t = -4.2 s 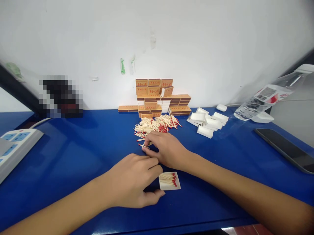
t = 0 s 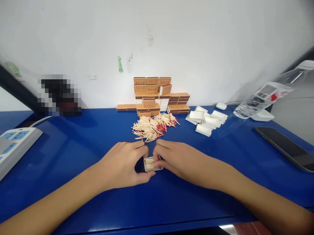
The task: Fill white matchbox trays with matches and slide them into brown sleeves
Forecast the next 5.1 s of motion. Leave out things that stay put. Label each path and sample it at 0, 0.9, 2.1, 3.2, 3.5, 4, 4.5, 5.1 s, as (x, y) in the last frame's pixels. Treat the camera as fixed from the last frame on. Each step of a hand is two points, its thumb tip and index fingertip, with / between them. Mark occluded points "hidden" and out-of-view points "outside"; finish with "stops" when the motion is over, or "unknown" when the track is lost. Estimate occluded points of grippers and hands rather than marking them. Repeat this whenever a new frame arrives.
white matchbox tray with matches: (153, 164) (154, 164) (154, 164) (155, 161) (154, 162) (155, 161) (156, 159) (156, 158)
red-tipped match: (143, 142) (143, 142) (149, 152) (154, 157) hidden hidden hidden hidden
left hand: (151, 170)/(143, 162) (151, 172)/(141, 163) (149, 172)/(142, 157) (149, 168)/(145, 162) (150, 169)/(144, 163) (151, 169)/(146, 161) (153, 168)/(148, 155) (154, 166)/(147, 156)
right hand: (155, 163)/(159, 165) (153, 154)/(154, 157) (153, 153)/(155, 159) (159, 153)/(161, 157) (162, 161)/(162, 163) (162, 140)/(163, 142) (181, 115)/(183, 118) (176, 118)/(175, 120)

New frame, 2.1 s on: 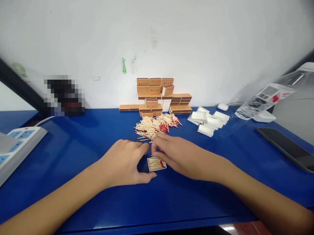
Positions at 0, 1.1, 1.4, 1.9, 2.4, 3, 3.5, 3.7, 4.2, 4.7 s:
white matchbox tray with matches: (157, 164) (157, 161) (157, 161) (158, 161) (159, 159) (159, 158) stops
red-tipped match: (152, 152) (158, 157) hidden hidden hidden hidden hidden hidden hidden hidden
small bunch of matches: hidden hidden hidden hidden hidden (178, 122) (177, 122) (179, 122) (182, 127) (183, 127)
left hand: (152, 172)/(145, 157) (152, 168)/(148, 161) (153, 169)/(147, 163) (154, 169)/(149, 160) (156, 167)/(151, 155) (157, 166)/(150, 156) (156, 165)/(151, 154) stops
right hand: (156, 153)/(158, 159) (162, 153)/(164, 157) (165, 161)/(165, 162) (165, 140)/(165, 142) (183, 116)/(185, 119) (178, 119)/(177, 121) (177, 119)/(178, 121) (180, 118)/(181, 120) (179, 125)/(186, 127) (183, 128)/(191, 130)

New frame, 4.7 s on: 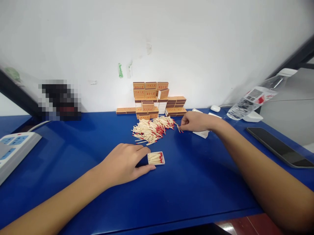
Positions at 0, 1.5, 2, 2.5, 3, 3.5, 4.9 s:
small bunch of matches: (179, 129) (158, 146) (160, 153) hidden hidden hidden hidden
small bunch of matches: hidden hidden hidden hidden (171, 121) (173, 118) (154, 151)
left hand: (153, 166)/(148, 155) (154, 163)/(149, 152) (154, 164)/(147, 155) (153, 163)/(148, 154) (154, 163)/(148, 154) (153, 163)/(148, 154) (150, 159)/(148, 157)
right hand: (179, 129)/(187, 131) (164, 149)/(166, 149) (160, 158)/(160, 157) (168, 120)/(173, 123) (171, 123)/(173, 125) (174, 120)/(177, 122) (162, 155)/(162, 158)

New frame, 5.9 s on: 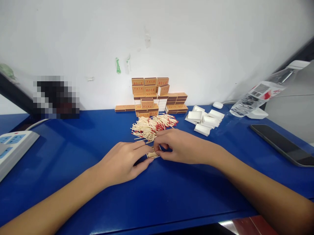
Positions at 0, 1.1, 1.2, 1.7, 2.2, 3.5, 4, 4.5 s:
small bunch of matches: hidden hidden hidden hidden hidden (171, 124) (166, 123) (164, 120)
left hand: (151, 158)/(152, 156) (148, 162)/(145, 157) (148, 162)/(145, 157) (151, 160)/(150, 150) stops
right hand: (161, 153)/(161, 156) (154, 163)/(155, 164) (154, 164)/(156, 163) (157, 139)/(160, 144) (169, 127)/(171, 131) (176, 127)/(176, 129) (168, 125)/(170, 127) (166, 125)/(168, 127)

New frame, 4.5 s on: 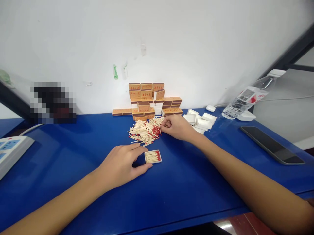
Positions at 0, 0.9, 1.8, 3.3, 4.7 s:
small bunch of matches: (161, 123) (147, 146) (151, 154) hidden hidden
left hand: (150, 163)/(149, 154) (149, 162)/(145, 154) (146, 155)/(146, 158) (149, 160)/(149, 159) (148, 161)/(148, 153)
right hand: (163, 128)/(165, 130) (148, 150)/(152, 154) (158, 164)/(159, 153) (156, 166)/(158, 155) (171, 124)/(173, 126)

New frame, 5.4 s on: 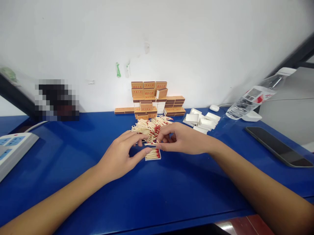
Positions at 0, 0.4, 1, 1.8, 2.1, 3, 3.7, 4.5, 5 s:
left hand: (149, 149)/(150, 139) (149, 149)/(149, 152) (149, 153)/(149, 154) (149, 154)/(145, 154) (144, 158)/(145, 160) (146, 151)/(146, 154) (150, 152)/(153, 155) (152, 156)/(156, 154) (150, 153)/(150, 154)
right hand: (156, 147)/(161, 149) (155, 152)/(160, 153) (159, 149)/(163, 150) (152, 153)/(155, 153) (158, 151)/(156, 150) (158, 150)/(159, 152) (158, 151)/(159, 153) (156, 145)/(155, 147) (160, 143)/(162, 145)

